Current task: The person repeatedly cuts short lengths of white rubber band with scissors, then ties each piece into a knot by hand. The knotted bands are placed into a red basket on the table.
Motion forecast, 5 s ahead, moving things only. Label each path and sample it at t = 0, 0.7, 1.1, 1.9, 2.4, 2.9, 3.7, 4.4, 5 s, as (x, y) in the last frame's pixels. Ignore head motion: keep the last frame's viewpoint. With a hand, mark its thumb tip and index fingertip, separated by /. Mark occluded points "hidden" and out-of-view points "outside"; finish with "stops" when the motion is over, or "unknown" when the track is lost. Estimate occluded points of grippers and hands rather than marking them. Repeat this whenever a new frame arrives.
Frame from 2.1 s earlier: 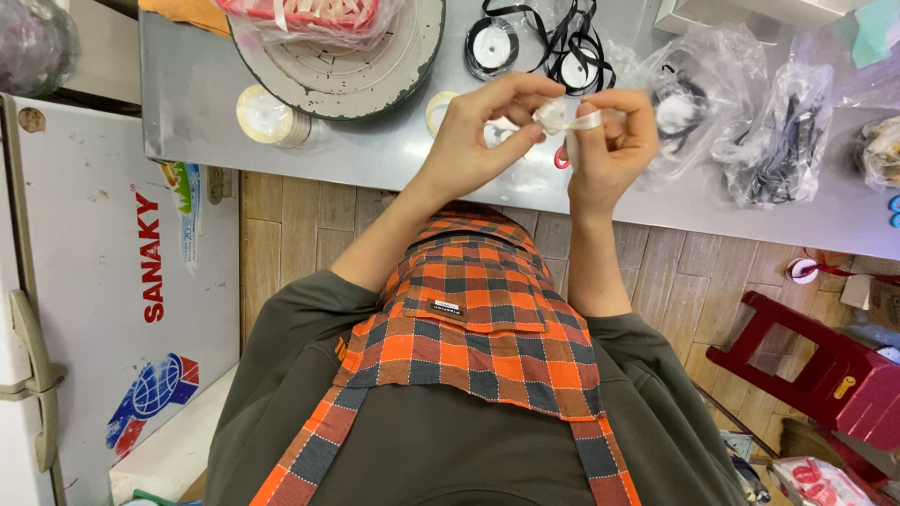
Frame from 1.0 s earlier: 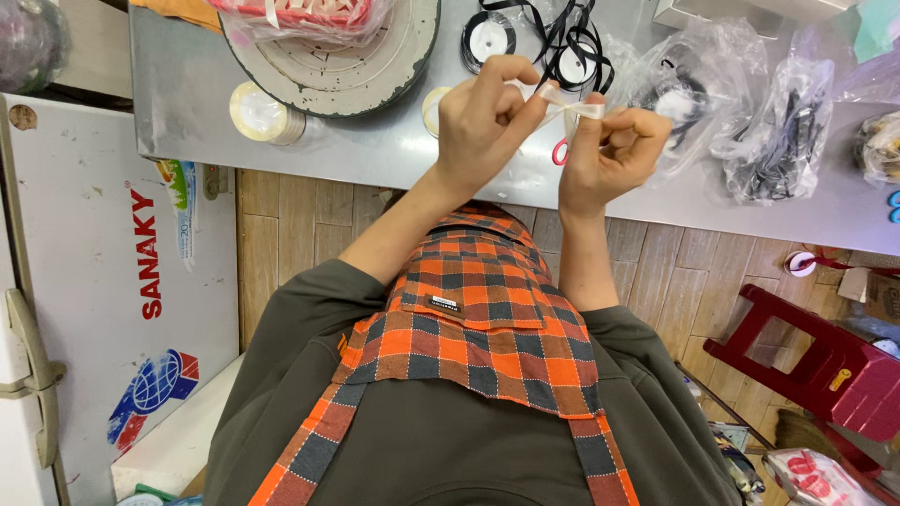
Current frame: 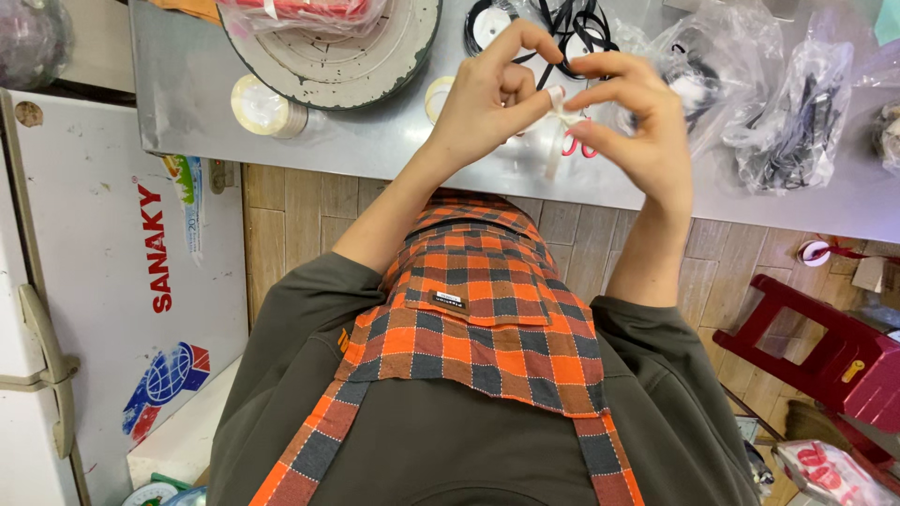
red-handled scissors: (579, 138) (579, 138) (587, 129) (581, 122) (556, 159) (559, 124) (577, 122) (518, 242) (589, 230)
white ribbon piece: (560, 119) (562, 53) (575, 49) (558, 39) (532, 25) (491, 28) (501, 38) (566, 56) (613, 99)
left hand: (549, 96)/(549, 60) (550, 106)/(525, 73) (552, 101)/(549, 89) (545, 109)/(561, 74) (523, 93)/(534, 56) (489, 92)/(495, 60) (495, 96)/(503, 66) (547, 115)/(565, 83) (566, 174)/(606, 128)
right hand: (584, 131)/(585, 106) (616, 91)/(624, 69) (568, 153)/(597, 137) (568, 141)/(605, 121) (556, 175)/(549, 165) (543, 144)/(538, 142) (583, 153)/(589, 139) (511, 276)/(511, 229) (571, 259)/(569, 206)

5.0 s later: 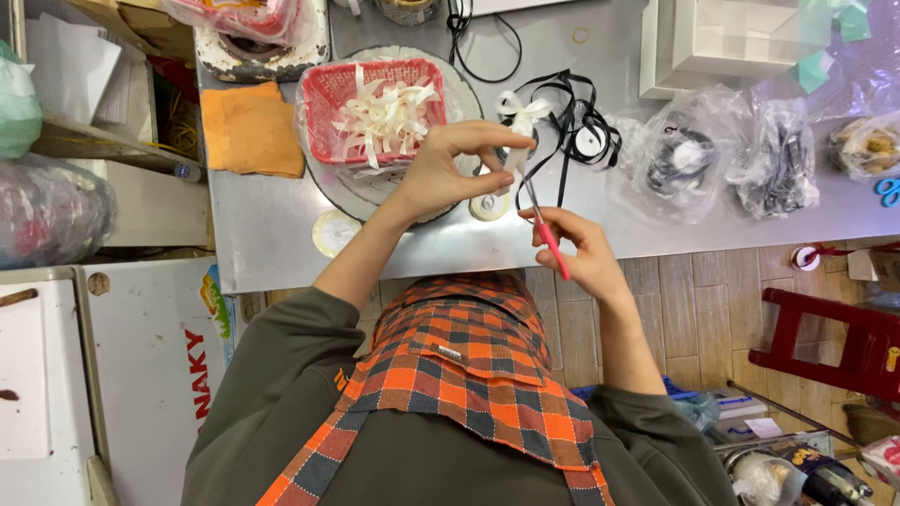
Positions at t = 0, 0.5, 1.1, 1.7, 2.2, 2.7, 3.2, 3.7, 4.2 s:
red-handled scissors: (544, 229) (535, 227) (534, 230) (554, 204) (561, 200) stops
white ribbon piece: (522, 117) (543, 142) (547, 147) (379, 100) hidden hidden hidden hidden hidden
white ribbon piece: hidden hidden hidden hidden hidden hidden (512, 180) (587, 161) (549, 191)
left hand: (506, 181)/(523, 139) (516, 204)/(540, 165) (514, 205)/(540, 169) (424, 138)/(401, 89) (427, 166)/(405, 144) (457, 167)/(437, 141) (509, 188)/(509, 149) (536, 163)/(537, 169) (535, 195)/(524, 182)
right hand: (535, 257)/(526, 216) (526, 262)/(516, 224) (525, 267)/(517, 234) (542, 226)/(557, 195) (542, 294)/(538, 245) (595, 364)/(610, 369) (513, 189)/(513, 183) (680, 187)/(648, 180) (550, 201)/(547, 195)

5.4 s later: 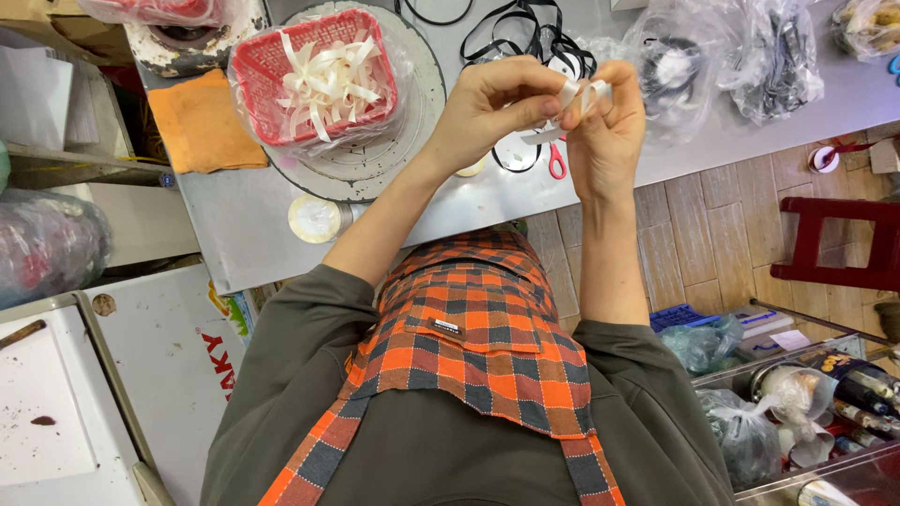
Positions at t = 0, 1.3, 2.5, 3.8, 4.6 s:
white ribbon piece: (577, 101) (565, 123) (568, 116) (549, 131) (559, 134)
left hand: (554, 109)/(568, 92) (551, 127)/(525, 84) (516, 95)/(524, 67) (520, 100)/(529, 82) (532, 116)/(528, 101)
right hand: (592, 109)/(596, 88) (582, 114)/(571, 117) (613, 116)/(625, 115) (548, 134)/(561, 123) (553, 134)/(562, 127)

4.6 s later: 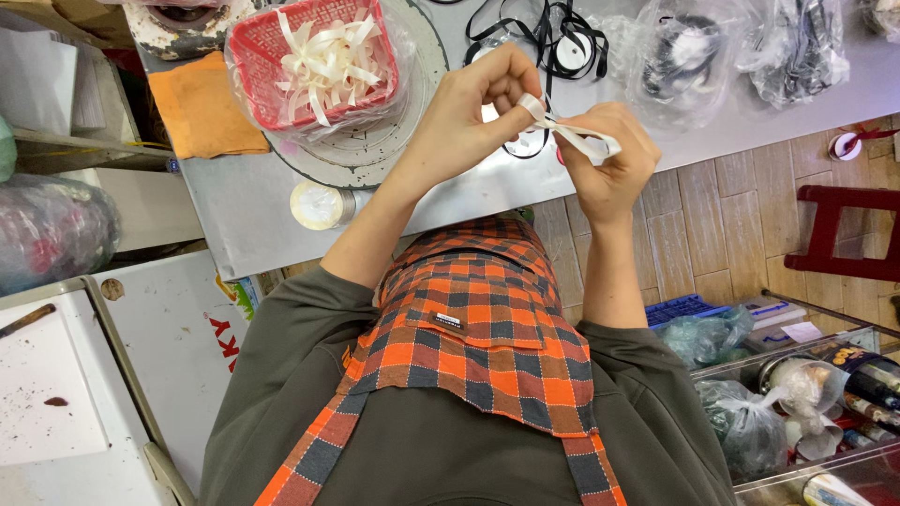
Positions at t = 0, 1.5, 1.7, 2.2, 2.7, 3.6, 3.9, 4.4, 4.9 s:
white ribbon piece: (562, 128) (584, 104) (597, 115) (601, 125) (578, 117) (559, 113) (558, 115) (554, 116) (554, 136)
left hand: (534, 110)/(530, 94) (546, 126)/(547, 65) (550, 133)/(531, 71) (533, 170)/(509, 118) (542, 126)/(555, 91) (534, 97)/(518, 101) (536, 110)/(523, 85) (530, 107)/(522, 105) (538, 115)/(517, 78)
right hand: (556, 128)/(566, 121) (638, 85)/(649, 51) (661, 75)/(674, 52) (644, 78)/(674, 82) (600, 86)/(613, 88) (578, 99)/(602, 126) (577, 99)/(600, 116) (568, 104)/(602, 128) (562, 138)/(587, 108)

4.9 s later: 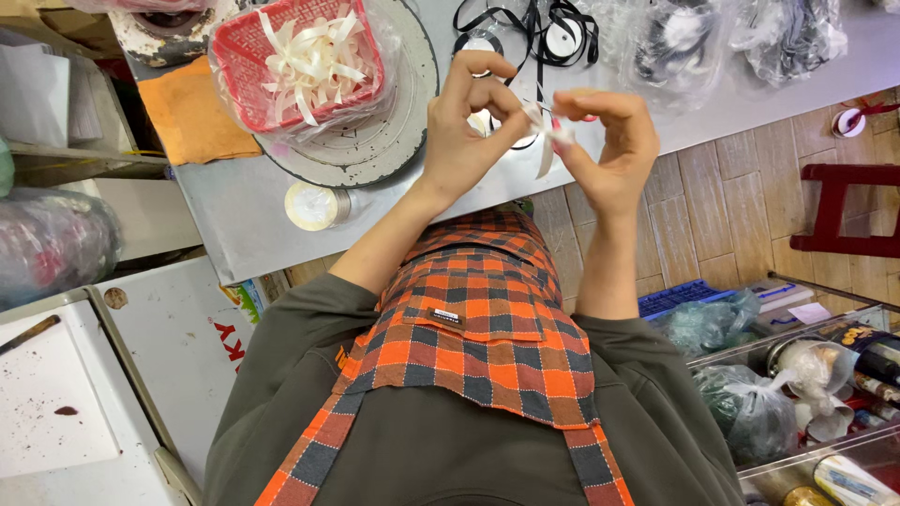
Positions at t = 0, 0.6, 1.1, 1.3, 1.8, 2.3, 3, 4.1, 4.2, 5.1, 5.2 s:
red-handled scissors: (558, 128) (558, 128) (564, 119) (571, 128) (578, 129) (552, 168) (534, 174) (554, 139) (554, 140) (552, 156) (552, 156)
white ribbon piece: (546, 131) (574, 93) (543, 78) (547, 71) (528, 62) (524, 64) (524, 94) hidden hidden hidden hidden
white ribbon piece: hidden hidden hidden hidden hidden hidden hidden hidden hidden (612, 171) (549, 174)
left hand: (529, 109)/(506, 72) (554, 141)/(549, 84) (533, 120)/(503, 101) (530, 123)/(535, 110) (522, 108)/(535, 69) (518, 122)/(530, 85) (513, 156)/(534, 106) (495, 112)/(470, 51) (514, 108)/(494, 46) (537, 137)/(538, 122) (533, 141)/(539, 126)
right hand: (553, 132)/(578, 101) (574, 95)/(581, 92) (556, 125)/(571, 94) (567, 148)/(582, 123) (569, 156)/(573, 131) (548, 212)/(535, 163) (532, 214)/(527, 187) (522, 151)/(522, 123) (506, 152)/(510, 130) (621, 85)/(550, 106) (599, 101)/(539, 135)

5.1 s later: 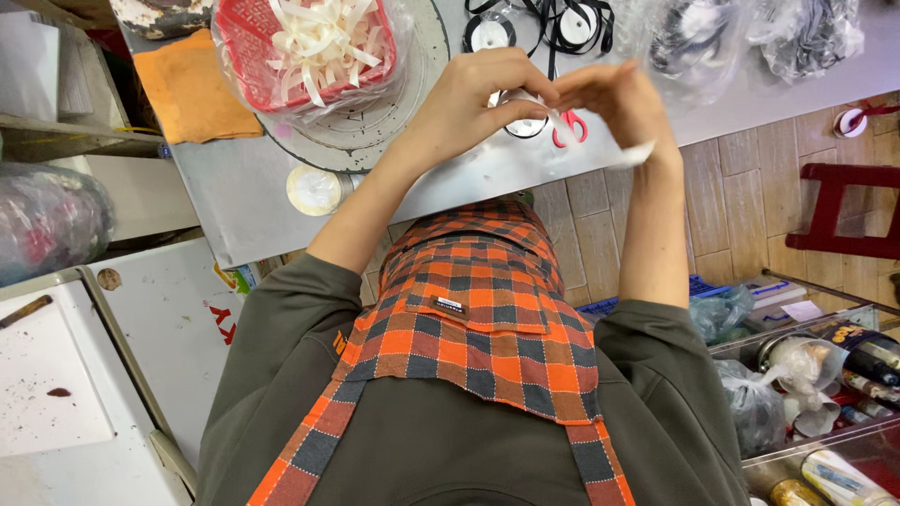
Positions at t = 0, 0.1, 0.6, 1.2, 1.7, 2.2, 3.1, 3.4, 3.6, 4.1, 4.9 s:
white ribbon piece: (619, 152) (554, 154) (554, 99) (604, 107) (580, 77) (566, 96) (566, 103) (557, 110) (573, 109) (561, 103) (544, 85)
left hand: (544, 114)/(545, 98) (539, 118)/(546, 102) (528, 98)/(526, 80) (539, 115)/(534, 117) (553, 91)/(565, 64) (564, 115)/(572, 88) (551, 114)/(539, 75) (547, 92)/(533, 71) (556, 108)/(531, 81) (552, 110)/(546, 91) (505, 73)/(500, 66)
right hand: (631, 62)/(557, 84) (608, 79)/(544, 115) (567, 98)/(560, 105) (704, 97)/(669, 104) (591, 99)/(598, 74) (571, 97)/(563, 96) (571, 104)/(563, 100) (575, 123)/(570, 114) (570, 104)/(588, 96) (560, 112)/(575, 102) (614, 98)/(631, 99)

